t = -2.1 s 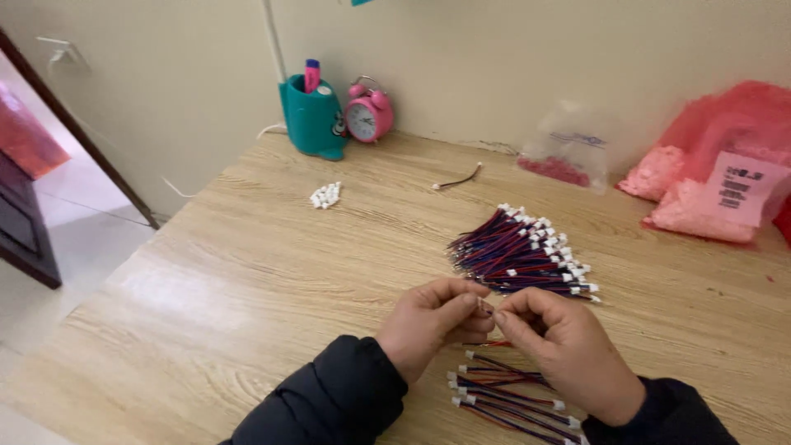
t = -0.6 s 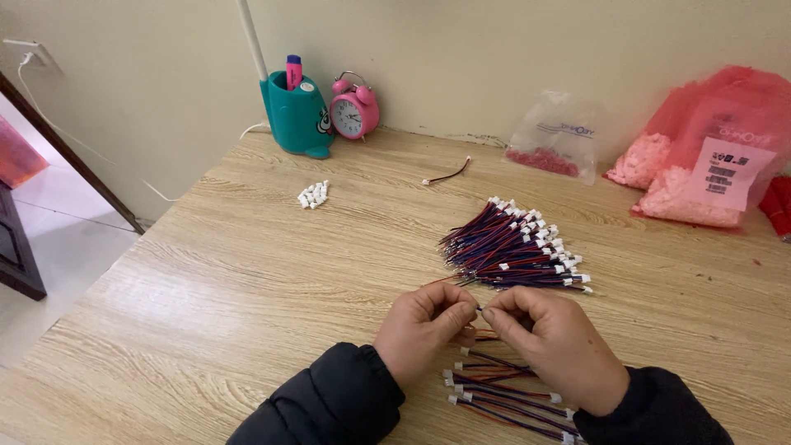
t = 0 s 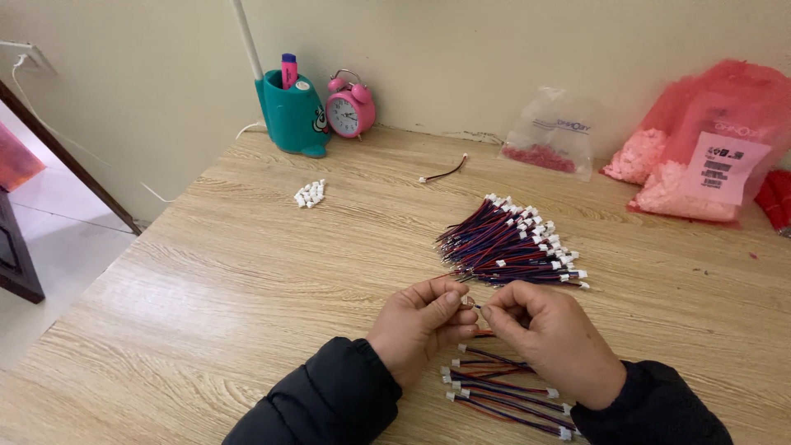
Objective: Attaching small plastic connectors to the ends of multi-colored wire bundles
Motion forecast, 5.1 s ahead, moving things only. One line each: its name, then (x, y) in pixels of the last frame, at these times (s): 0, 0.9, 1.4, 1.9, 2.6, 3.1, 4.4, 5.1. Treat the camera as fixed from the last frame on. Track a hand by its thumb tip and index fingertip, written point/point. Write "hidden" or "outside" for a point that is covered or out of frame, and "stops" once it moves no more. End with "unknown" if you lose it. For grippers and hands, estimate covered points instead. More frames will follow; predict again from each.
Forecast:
left hand: (459, 296)/(462, 292) (465, 305)/(466, 295) (468, 310)/(466, 293) (468, 310)/(466, 296) (470, 311)/(470, 312) (466, 305)/(467, 306) (458, 293)/(453, 284) (454, 293)/(456, 278)
right hand: (488, 312)/(487, 320) (488, 315)/(491, 328) (489, 320)/(488, 328) (488, 317)/(492, 329) (488, 318)/(489, 328) (486, 316)/(485, 323) (482, 310)/(479, 304) (473, 312)/(477, 313)

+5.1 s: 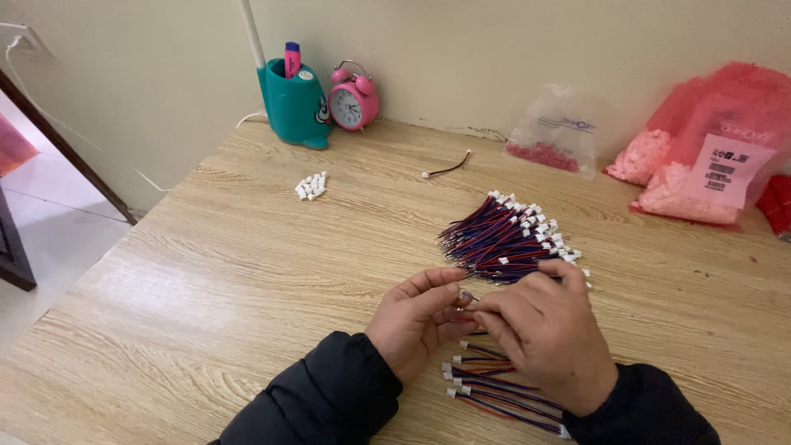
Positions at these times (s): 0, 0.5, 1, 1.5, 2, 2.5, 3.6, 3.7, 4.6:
right hand: (477, 310)/(481, 311) (485, 306)/(490, 305) (489, 299)/(496, 302) (494, 296)/(499, 307) (486, 305)/(493, 313) (481, 313)/(474, 294) (467, 336)/(463, 324) (473, 336)/(461, 329) (487, 306)/(493, 309)

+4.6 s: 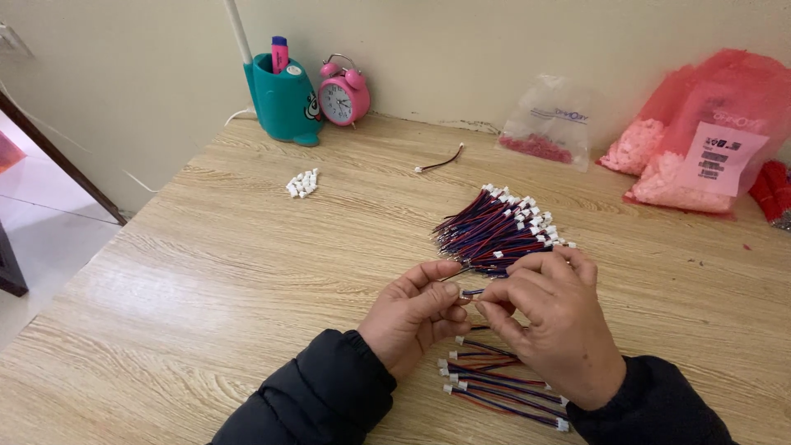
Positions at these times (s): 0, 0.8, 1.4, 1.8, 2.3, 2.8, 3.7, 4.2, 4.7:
red, blue and black wire bundle: (480, 293) (487, 293) (498, 328) (503, 343) (487, 344) stops
red, blue and black wire bundle: hidden hidden (505, 273) (492, 264) (488, 259) (492, 290) (498, 284) (480, 305) (480, 297)
small white plastic connector: (461, 293) (466, 295) hidden hidden hidden (441, 345) stops
left hand: (454, 290)/(455, 269) (461, 293)/(462, 278) (483, 323)/(481, 318) (489, 350)/(493, 338) (478, 293)/(472, 254) (471, 294)/(475, 294) (450, 287)/(445, 302) (472, 304)/(468, 298) (465, 290)/(467, 294)
right hand: (481, 301)/(488, 304) (494, 295)/(497, 296) (558, 281)/(558, 270) (549, 264)/(552, 262) (528, 276)/(538, 258) (518, 296)/(523, 280) (540, 285)/(539, 276) (480, 312)/(477, 317) (486, 306)/(482, 311)

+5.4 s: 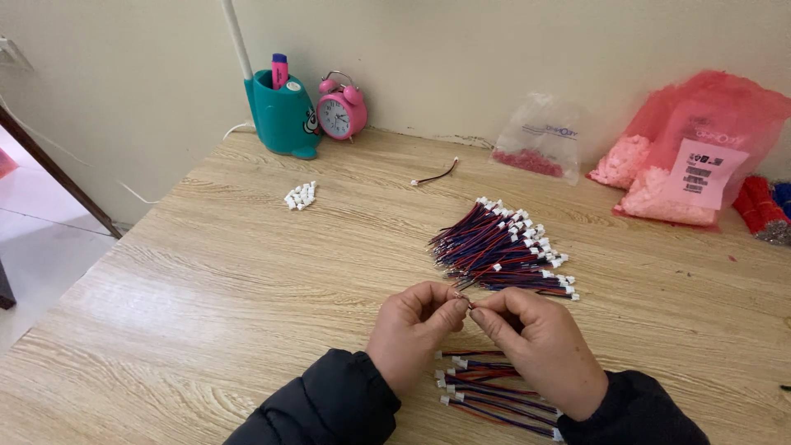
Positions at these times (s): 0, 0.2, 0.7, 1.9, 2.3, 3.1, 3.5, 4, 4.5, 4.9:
left hand: (464, 304)/(463, 307) (464, 302)/(463, 304) (462, 299)/(463, 302) (462, 303)/(466, 300) (457, 303)/(461, 299) (456, 295)/(456, 301) (457, 299)/(458, 307) (455, 296)/(462, 302) (460, 304)/(461, 314) (369, 298)/(380, 285)
right hand: (475, 315)/(470, 314) (478, 312)/(472, 317) (476, 314)/(474, 322) (476, 311)/(471, 304) (477, 309)/(474, 307) (477, 310)/(475, 313) (471, 314)/(466, 313) (478, 311)/(472, 314) (476, 315)/(473, 323) (475, 321)/(475, 330)

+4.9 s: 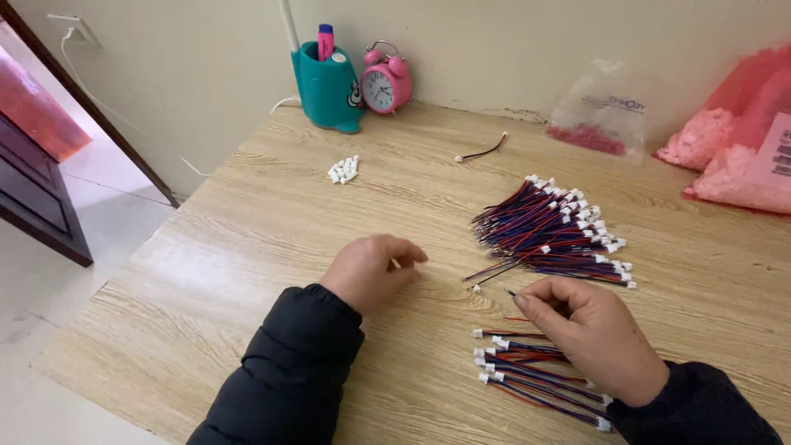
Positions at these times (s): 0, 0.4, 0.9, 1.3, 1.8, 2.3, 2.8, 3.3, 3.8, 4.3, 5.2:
small white plastic connector: (476, 288) (476, 288) (485, 290) (493, 291) (504, 294) (506, 299) (505, 297) (510, 304) (512, 306) (502, 295) (504, 298)
left hand: (411, 273)/(422, 261) (465, 294)/(462, 291) (482, 295)/(491, 286) (490, 280)/(490, 278) (498, 288)/(499, 289) (500, 293)/(502, 292) (498, 295)/(505, 296) (503, 298)/(503, 301) (505, 300)/(503, 306) (496, 289)/(493, 290) (496, 296)/(498, 277)
right hand: (521, 303)/(521, 312) (523, 301)/(524, 314) (528, 300)/(529, 313) (529, 301)/(529, 313) (527, 307)/(526, 322) (527, 307)/(525, 320) (527, 307)/(529, 324) (532, 310)/(537, 326) (521, 310)/(520, 323) (523, 314)/(512, 313) (533, 303)/(540, 312)

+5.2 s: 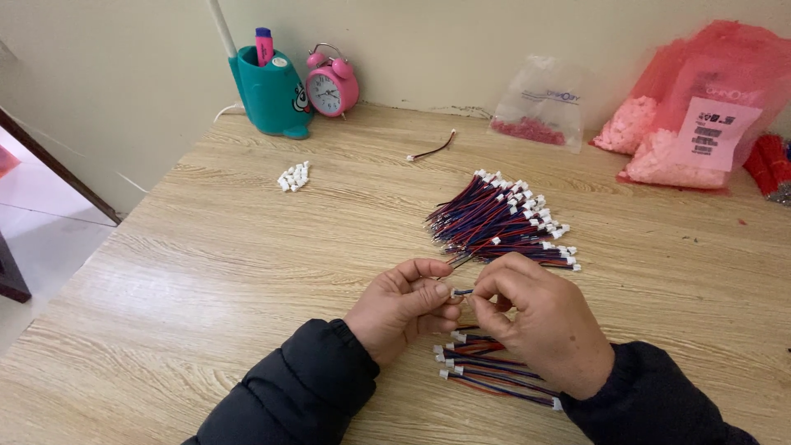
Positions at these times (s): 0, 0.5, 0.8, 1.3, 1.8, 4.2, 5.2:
red, blue and black wire bundle: (470, 293) (466, 293) (463, 293) (498, 246) (499, 323) hidden (465, 328)
small white plastic connector: (454, 293) (453, 292) (452, 293) hidden hidden hidden (427, 330)
pink labelled bag of connectors: (698, 110) (698, 110) (698, 110) (698, 110) (698, 110) (665, 137) (391, 193)
left hand: (445, 292)/(446, 273) (446, 289)/(446, 273) (446, 290)/(445, 275) (448, 259)/(449, 250) (459, 313)/(466, 311) (419, 292)/(413, 260) (341, 204)/(346, 185)
right hand: (476, 296)/(482, 303) (471, 295)/(474, 301) (468, 296)/(469, 300) (538, 249)/(532, 238) (564, 266)/(550, 264) (737, 120)/(694, 137) (454, 224)/(456, 187)

